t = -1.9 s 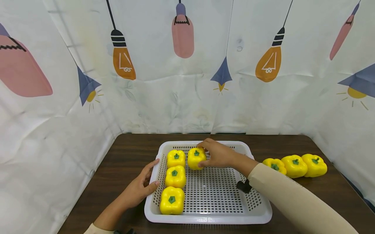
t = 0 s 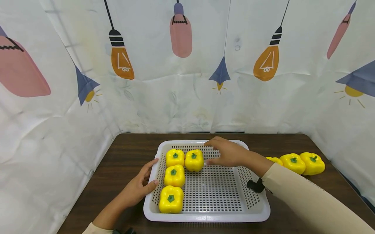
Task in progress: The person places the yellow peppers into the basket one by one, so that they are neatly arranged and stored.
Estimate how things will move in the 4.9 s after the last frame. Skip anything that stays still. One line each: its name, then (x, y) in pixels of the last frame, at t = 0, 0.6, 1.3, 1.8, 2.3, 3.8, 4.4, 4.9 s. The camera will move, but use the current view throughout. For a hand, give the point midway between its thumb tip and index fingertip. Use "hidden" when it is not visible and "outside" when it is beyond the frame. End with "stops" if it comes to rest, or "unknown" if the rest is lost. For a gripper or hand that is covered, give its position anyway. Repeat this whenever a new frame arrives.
right hand: (199, 155) (218, 146) (236, 147) (251, 147) (268, 147) (297, 154) (303, 157) (307, 161)

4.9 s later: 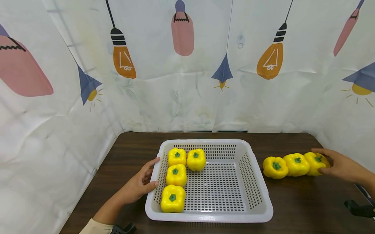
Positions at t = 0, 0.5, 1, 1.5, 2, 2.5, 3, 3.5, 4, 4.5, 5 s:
yellow bell pepper: (316, 164) (317, 164) (320, 159) (320, 154) (319, 147) (310, 145) (302, 147) (294, 148) (289, 149) (281, 149) (273, 150)
right hand: (312, 161) (315, 162) (321, 157) (321, 152) (319, 146) (311, 143) (303, 144) (295, 146) (288, 147) (281, 148) (272, 149)

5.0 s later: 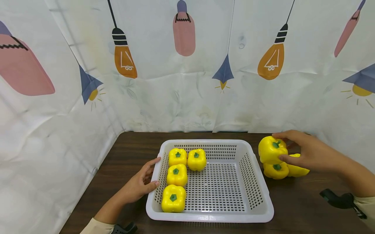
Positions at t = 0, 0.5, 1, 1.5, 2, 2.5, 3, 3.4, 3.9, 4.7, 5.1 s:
yellow bell pepper: (272, 150) (264, 151) (256, 153) (248, 155) (241, 156) (233, 157) (227, 158) (221, 160) (216, 161) (206, 166) (202, 169)
right hand: (272, 149) (264, 150) (254, 153) (245, 154) (239, 155) (231, 157) (224, 158) (218, 159) (212, 161) (202, 166) (198, 169)

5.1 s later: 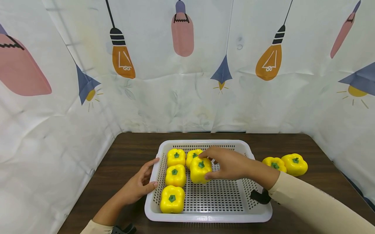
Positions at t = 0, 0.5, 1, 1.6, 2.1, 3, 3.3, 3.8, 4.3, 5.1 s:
yellow bell pepper: (201, 170) (198, 173) (197, 176) stops
right hand: (197, 169) (194, 173) (193, 175) (191, 177) (190, 178) (200, 171) (207, 166) (221, 164) (235, 160) (261, 160)

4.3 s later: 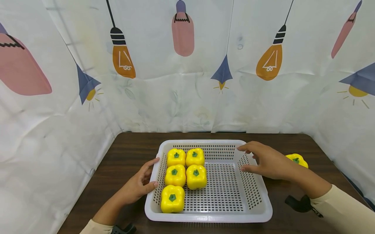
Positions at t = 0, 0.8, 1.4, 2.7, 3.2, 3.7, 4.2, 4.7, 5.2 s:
right hand: (235, 160) (261, 160) (279, 160) (290, 163) (293, 164) (297, 158) (300, 153) (296, 154) (290, 158)

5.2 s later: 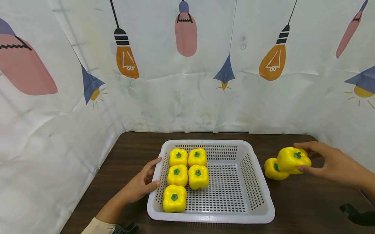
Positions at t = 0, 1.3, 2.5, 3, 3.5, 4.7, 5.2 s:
yellow bell pepper: (294, 161) (277, 167) (257, 174) (248, 178) (241, 181) (228, 188) (221, 191)
right hand: (293, 159) (277, 168) (254, 175) (246, 180) (238, 183) (223, 189) (215, 193)

